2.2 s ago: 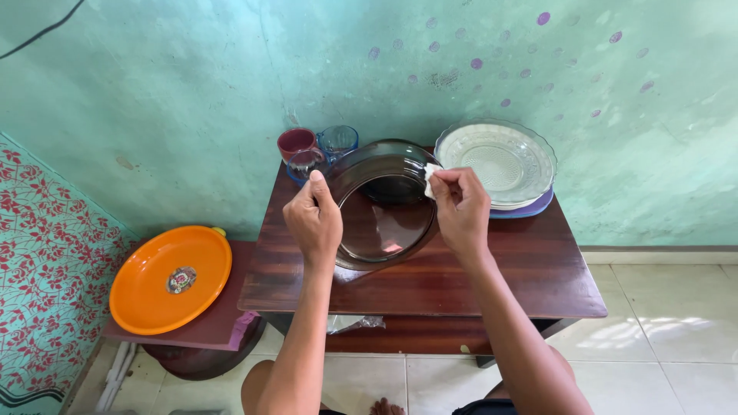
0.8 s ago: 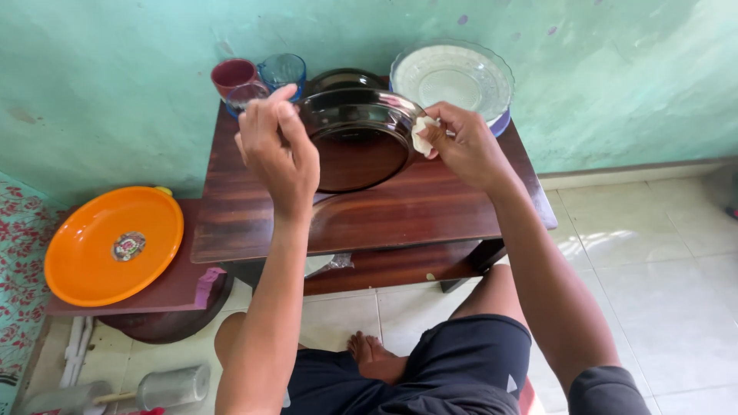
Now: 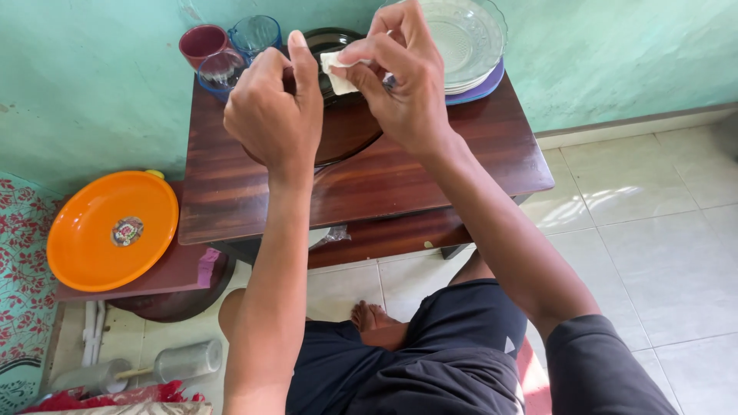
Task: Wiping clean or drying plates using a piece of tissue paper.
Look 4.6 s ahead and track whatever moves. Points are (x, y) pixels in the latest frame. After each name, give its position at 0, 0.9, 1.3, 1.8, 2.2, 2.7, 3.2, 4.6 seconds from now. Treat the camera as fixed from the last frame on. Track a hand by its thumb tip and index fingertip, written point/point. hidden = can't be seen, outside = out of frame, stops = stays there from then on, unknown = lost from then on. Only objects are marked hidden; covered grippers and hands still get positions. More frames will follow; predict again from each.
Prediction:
smoky brown glass plate: (325, 110) (282, 117) (295, 172) (308, 185) (301, 181) (298, 186) (285, 188) (285, 188)
white tissue paper: (339, 73) (352, 111) (333, 111) (340, 131) (342, 125) (334, 132) (285, 148) (256, 171)
left hand: (294, 34)/(290, 85) (177, 87)/(217, 126) (207, 142)/(218, 158) (267, 167)/(245, 155) (310, 255)/(254, 176) (300, 257)/(254, 187) (273, 243)/(216, 172) (280, 234)/(229, 165)
right hand: (341, 63)/(351, 54) (356, 103)/(357, 107) (329, 104)/(335, 105) (339, 125)/(341, 128) (342, 121)/(346, 121) (335, 129)/(340, 125) (287, 173)/(279, 150) (295, 173)/(271, 139)

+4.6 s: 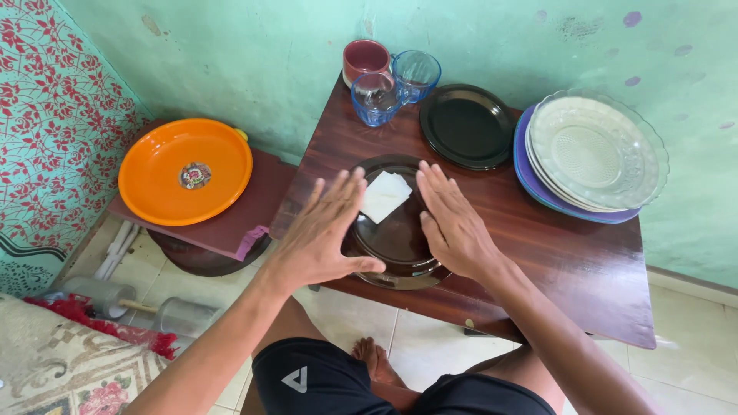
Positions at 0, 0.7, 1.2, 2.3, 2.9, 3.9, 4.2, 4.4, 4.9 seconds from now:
white tissue paper: (385, 196) (395, 160) (342, 227) (362, 180) (376, 174) (437, 230) (407, 235) (378, 194) (364, 180)
left hand: (382, 272)/(359, 177) (399, 202)/(396, 165) (349, 262)/(345, 223) (367, 206)/(360, 171) (375, 200)/(367, 159) (363, 186)/(367, 156) (351, 205)/(341, 158) (348, 246)/(334, 183) (350, 253)/(336, 183)
right hand: (423, 216)/(416, 172) (433, 211)/(431, 173) (433, 213)/(432, 172) (412, 194)/(407, 164) (408, 185)/(384, 143) (423, 263)/(437, 223) (400, 263)/(403, 222) (372, 223)/(372, 186) (363, 206)/(359, 174)

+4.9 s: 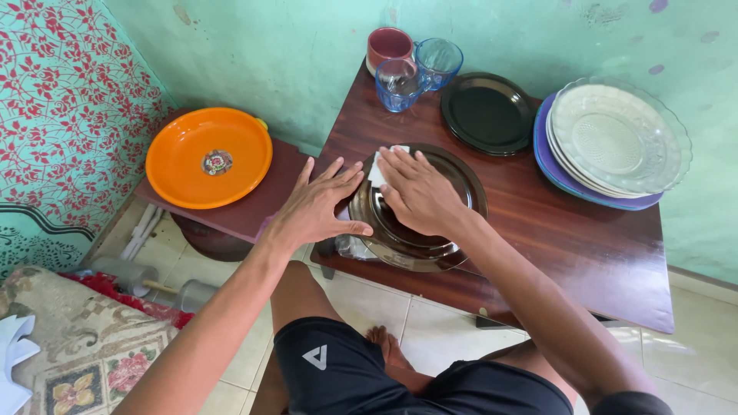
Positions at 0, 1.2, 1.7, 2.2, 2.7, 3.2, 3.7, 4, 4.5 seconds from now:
white tissue paper: (387, 166) (464, 172) (474, 197) (418, 156) (424, 211) (444, 187) (394, 221) (383, 205) (462, 234)
left hand: (370, 237)/(359, 170) (411, 170)/(408, 145) (409, 168)/(408, 143) (368, 209)/(356, 158) (363, 228)/(349, 176) (368, 221)/(352, 169) (369, 214)/(362, 169) (368, 219)/(361, 173) (396, 274)/(411, 221)
right hand: (386, 191)/(381, 161) (464, 190)/(458, 164) (460, 218)/(475, 187) (419, 171)/(419, 143) (430, 238)/(420, 201) (448, 217)/(430, 183) (412, 251)/(380, 222) (397, 230)/(367, 207) (458, 277)/(456, 224)

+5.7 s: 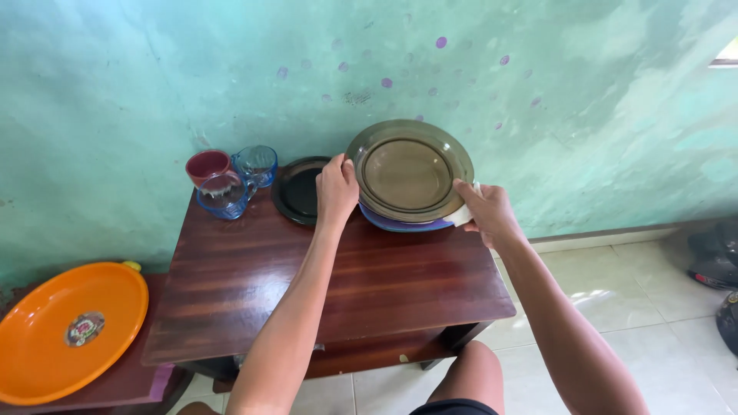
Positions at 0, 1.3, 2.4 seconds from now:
white tissue paper: (464, 211) hidden (446, 259)
left hand: (348, 158)/(352, 161) (346, 250)/(302, 210) (329, 248)/(292, 212)
right hand: (457, 180)/(456, 198) (364, 242)/(377, 205) (356, 239)/(368, 203)

